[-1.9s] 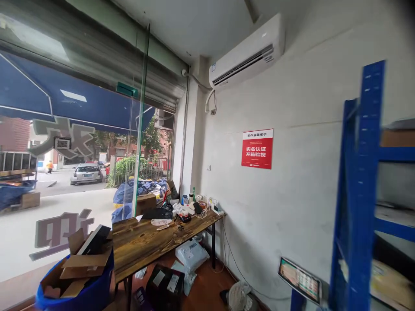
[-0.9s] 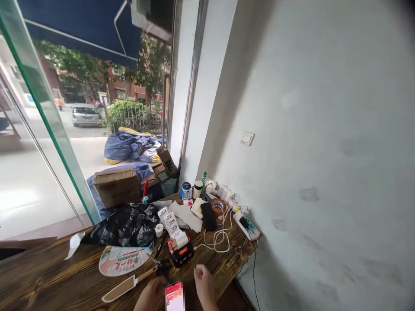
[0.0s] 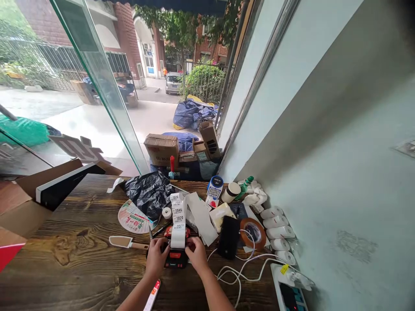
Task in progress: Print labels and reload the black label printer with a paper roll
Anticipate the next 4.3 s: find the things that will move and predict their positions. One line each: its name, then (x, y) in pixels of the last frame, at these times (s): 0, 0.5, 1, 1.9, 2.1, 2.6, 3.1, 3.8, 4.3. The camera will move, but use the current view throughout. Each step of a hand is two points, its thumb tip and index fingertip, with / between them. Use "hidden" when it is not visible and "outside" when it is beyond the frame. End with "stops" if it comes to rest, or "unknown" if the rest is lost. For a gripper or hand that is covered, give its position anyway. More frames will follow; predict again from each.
black and orange label printer: (176, 254) (174, 252) (157, 255) stops
strip of printed number labels: (178, 216) (178, 216) (182, 216) (173, 223) (174, 216) (174, 227) (167, 228) stops
blank piece of label paper: hidden hidden hidden (155, 269) (138, 292) (126, 306) outside (120, 310) (113, 308)
left hand: (167, 244)/(166, 237) (169, 241)/(172, 234) (176, 236)/(177, 237) (158, 249)/(163, 252) (155, 254)/(156, 261) (150, 262)/(140, 277) (144, 277)/(132, 297) (138, 270)/(126, 288) (137, 271)/(126, 289)
right hand: (184, 245)/(185, 241) (178, 242)/(180, 234) (178, 245)/(177, 241) (175, 241)/(178, 244) (163, 248)/(164, 243) (148, 265)/(155, 273) (141, 278)/(152, 287) (135, 271)/(144, 284) (132, 274)/(136, 281)

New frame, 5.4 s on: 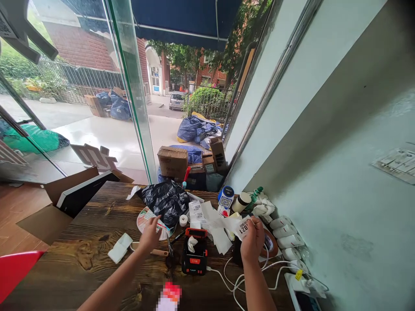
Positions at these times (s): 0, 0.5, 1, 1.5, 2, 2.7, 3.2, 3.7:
strip of printed number labels: (217, 218) (203, 215) (207, 229) stops
white paper roll: (184, 220) (185, 220) (186, 247) (189, 277) (195, 287) (201, 294) (203, 303) (209, 310)
left hand: (157, 227)/(159, 216) (183, 225)/(184, 218) (177, 257)/(180, 248) (177, 277)/(187, 271) (186, 285)/(192, 281) (197, 286)/(197, 281) (194, 283)/(194, 291) (197, 295)/(204, 292)
right hand: (248, 219)/(245, 223) (214, 218)/(214, 220) (189, 250)/(185, 230) (186, 289)/(188, 256) (193, 296)/(193, 265) (199, 301)/(199, 265) (198, 307)/(197, 269) outside/(202, 273)

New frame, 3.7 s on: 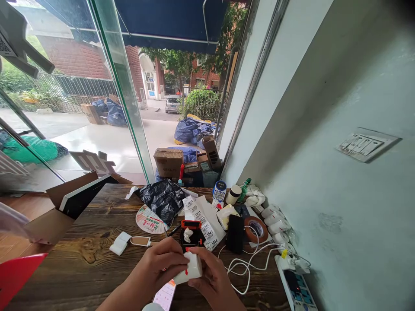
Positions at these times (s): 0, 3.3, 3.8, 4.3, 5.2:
white paper roll: (189, 267) hidden hidden (91, 233) (117, 252)

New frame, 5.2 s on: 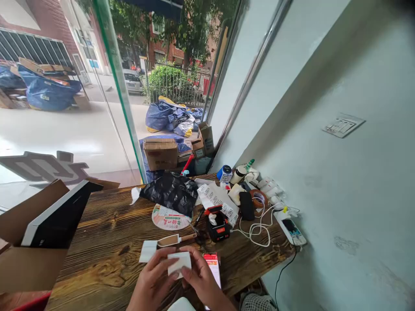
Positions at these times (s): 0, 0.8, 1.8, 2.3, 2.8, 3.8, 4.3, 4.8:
white paper roll: (180, 263) (240, 228) (212, 223) stops
left hand: (177, 274)/(180, 259) (207, 228)/(210, 215) (206, 225)/(208, 227) (208, 229)/(211, 219) (207, 225)/(207, 223) (210, 226)/(212, 219) stops
right hand: (184, 269)/(182, 250) (237, 223)/(236, 224) (214, 227)/(210, 220) (219, 226)/(214, 222) (214, 223)/(211, 219) (220, 229)/(219, 231) stops

